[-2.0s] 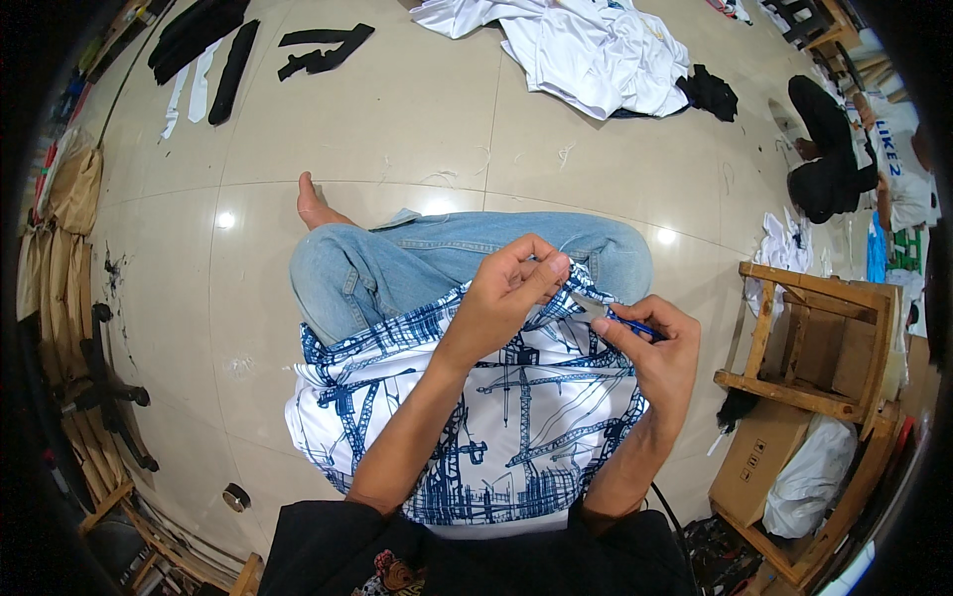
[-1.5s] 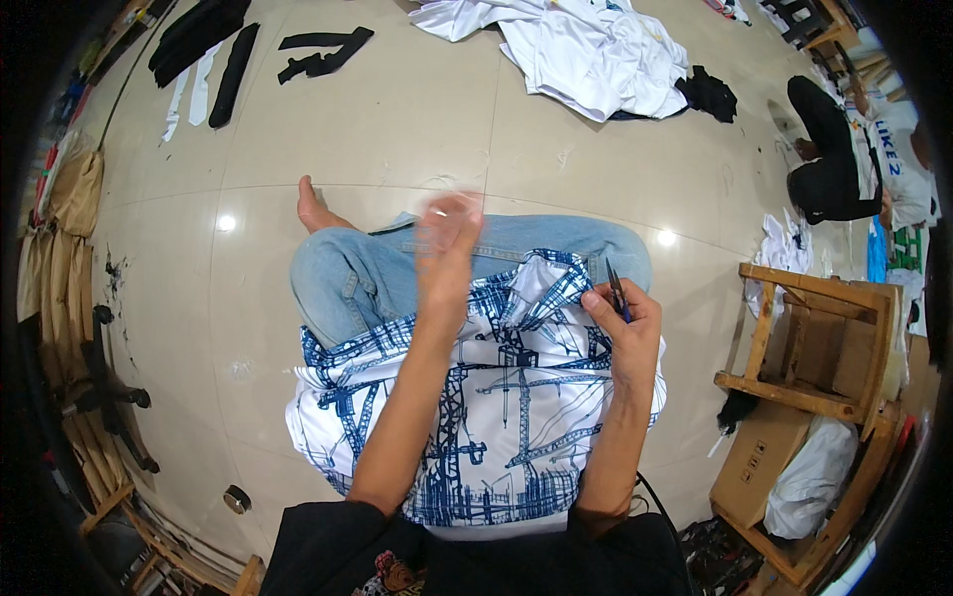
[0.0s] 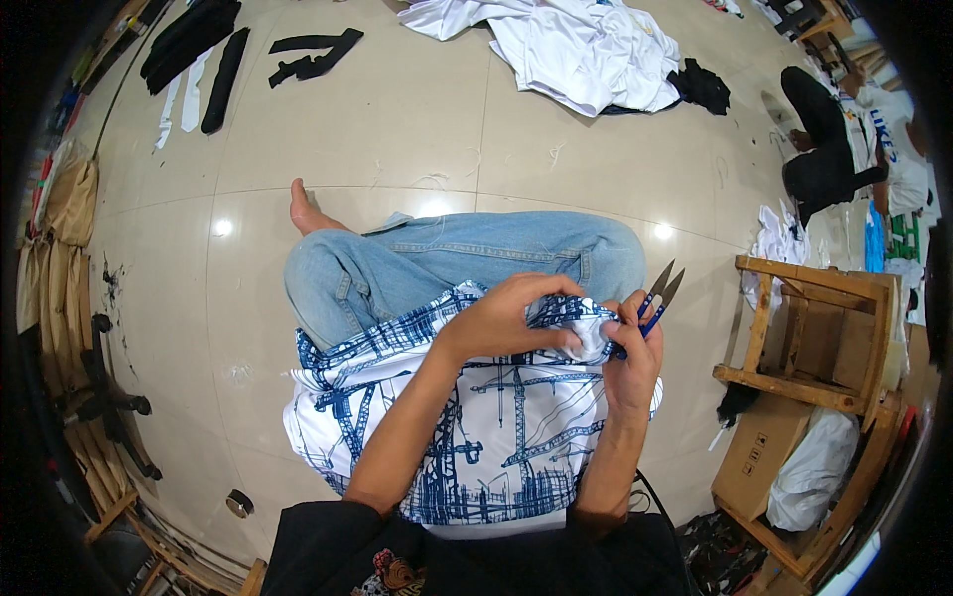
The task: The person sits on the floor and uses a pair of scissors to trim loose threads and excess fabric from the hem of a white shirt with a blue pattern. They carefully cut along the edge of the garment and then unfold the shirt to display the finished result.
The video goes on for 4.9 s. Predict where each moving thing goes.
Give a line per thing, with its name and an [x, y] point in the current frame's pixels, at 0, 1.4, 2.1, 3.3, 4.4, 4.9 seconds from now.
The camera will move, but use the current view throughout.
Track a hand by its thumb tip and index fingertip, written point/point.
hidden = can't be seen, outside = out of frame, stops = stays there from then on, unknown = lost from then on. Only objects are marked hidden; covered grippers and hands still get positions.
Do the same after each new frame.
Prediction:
blue-handled thread scissors: [655, 305] [706, 362] [776, 381] [423, 297] [374, 341] [375, 334]
white polo shirt with blue crane pattern: [484, 405] [483, 408] [472, 431] [455, 422] stops
left hand: [571, 328]/[578, 306] [572, 350]/[578, 331] [266, 431]/[269, 418] [338, 340]/[347, 325] [323, 338]/[325, 326] [331, 341]/[330, 329]
right hand: [611, 330]/[631, 324] [659, 327]/[678, 351] [752, 348]/[755, 353] [396, 292]/[406, 288] [359, 358]/[377, 341] [363, 351]/[378, 333]

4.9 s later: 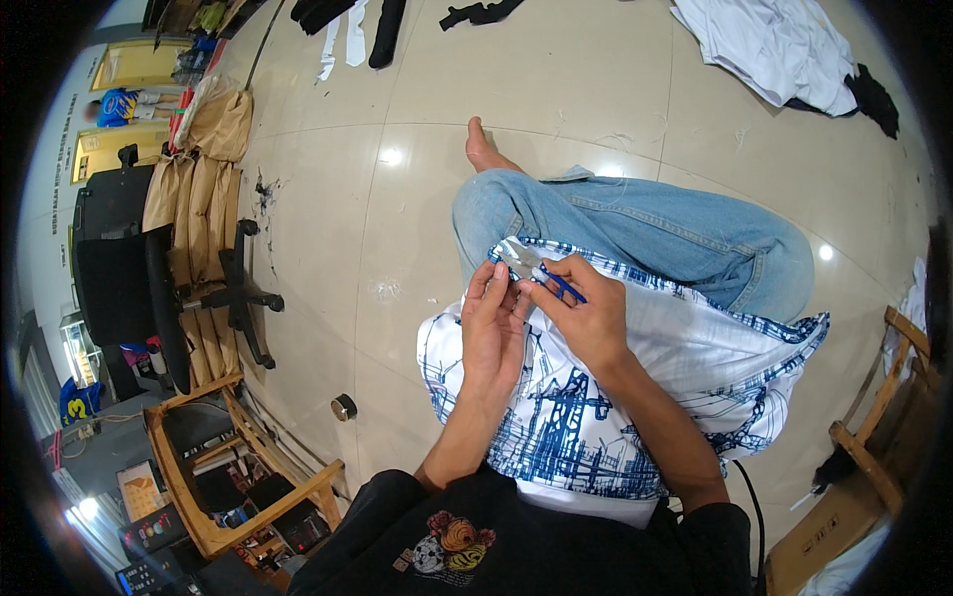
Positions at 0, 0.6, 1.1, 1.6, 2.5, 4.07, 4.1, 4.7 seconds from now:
blue-handled thread scissors: [543, 274] [547, 274] [554, 273] [578, 267] [564, 271] [601, 245] [597, 242] [664, 281]
white polo shirt with blue crane pattern: [596, 384] [595, 383] [595, 382] [590, 380] [594, 382] [588, 365] stops
left hand: [497, 271]/[498, 260] [499, 270]/[497, 252] [498, 269]/[497, 253] [504, 277]/[493, 255] [507, 268]/[497, 247] [476, 184]/[503, 207] [476, 184]/[503, 208] [416, 256]/[396, 213]
right hand: [528, 287]/[546, 273] [531, 283]/[546, 274] [538, 277]/[552, 271] [544, 265]/[562, 246] [545, 273]/[566, 272] [567, 251]/[561, 270] [566, 252]/[560, 269] [626, 273]/[619, 261]

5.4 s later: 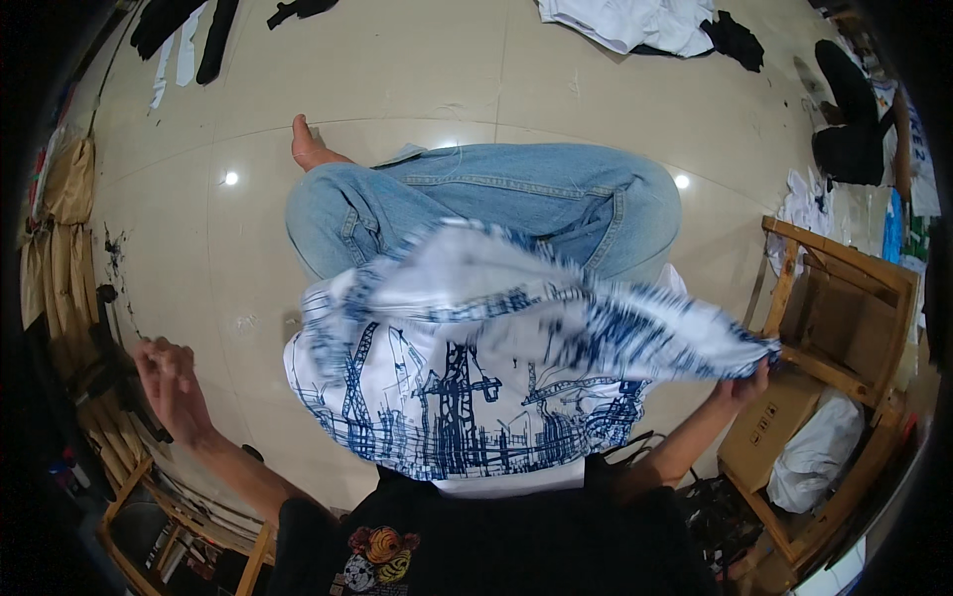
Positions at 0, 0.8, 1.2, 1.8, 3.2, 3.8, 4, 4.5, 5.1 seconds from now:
blue-handled thread scissors: [771, 362] [771, 271] [764, 262] [698, 341] [717, 338] [703, 435] [667, 436] [760, 239] [777, 226]
white polo shirt with blue crane pattern: [491, 358] [502, 345] [508, 338] [511, 337] [508, 337] [502, 346] [505, 341] [499, 335] [485, 315]
left hand: [171, 363]/[160, 344] [452, 171]/[438, 139] [527, 290]/[521, 286] [355, 337]/[334, 336] [383, 335]/[333, 304] [336, 408]/[284, 359] [336, 404]/[289, 336] [332, 292]/[311, 265] [228, 224]/[242, 205]
right hand: [761, 363]/[766, 332] [754, 251]/[755, 253] [745, 244]/[745, 251] [671, 320]/[680, 328] [699, 329]/[698, 334] [677, 433]/[692, 419] [652, 446]/[656, 443] [719, 226]/[720, 226] [744, 222]/[747, 208]

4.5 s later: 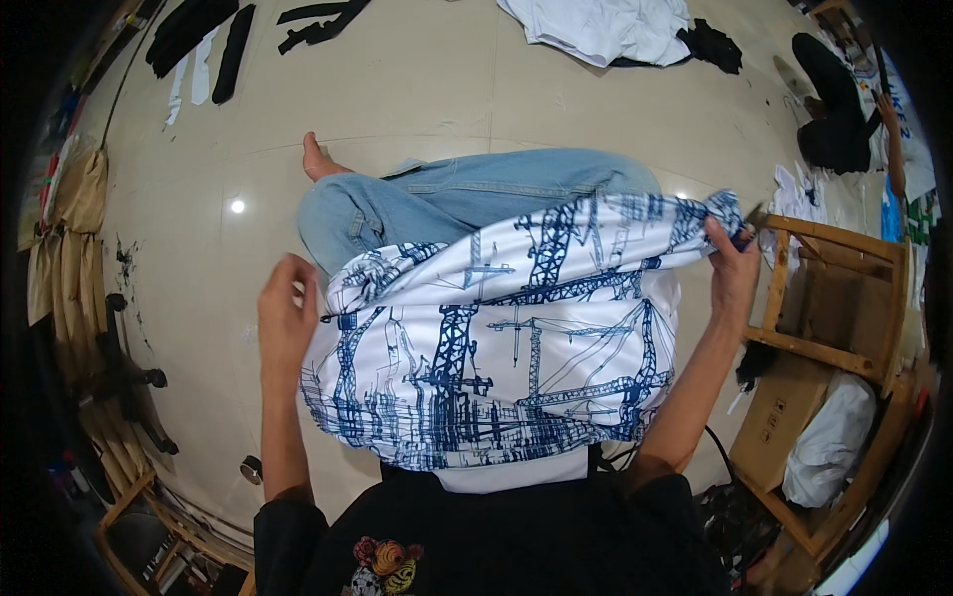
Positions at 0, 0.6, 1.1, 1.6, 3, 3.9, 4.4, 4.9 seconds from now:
blue-handled thread scissors: [748, 228] [763, 214] [723, 366] [653, 393] [687, 216] [668, 354] [641, 412] [750, 242]
white polo shirt with blue crane pattern: [499, 335] [483, 313] [489, 386] [486, 392] [481, 295] [482, 305] [487, 304] [471, 283]
left hand: [339, 295]/[320, 270] [244, 226]/[257, 210] [312, 401]/[316, 397] [342, 392]/[335, 395] [317, 232]/[294, 224] [343, 370]/[330, 357] [368, 431]/[369, 421] [262, 219]/[244, 193]
right hand: [706, 219]/[708, 220] [731, 214]/[733, 201] [703, 369]/[703, 376] [634, 387]/[649, 376] [670, 202]/[668, 214] [648, 340]/[655, 338] [632, 406]/[638, 404] [721, 214]/[739, 204]

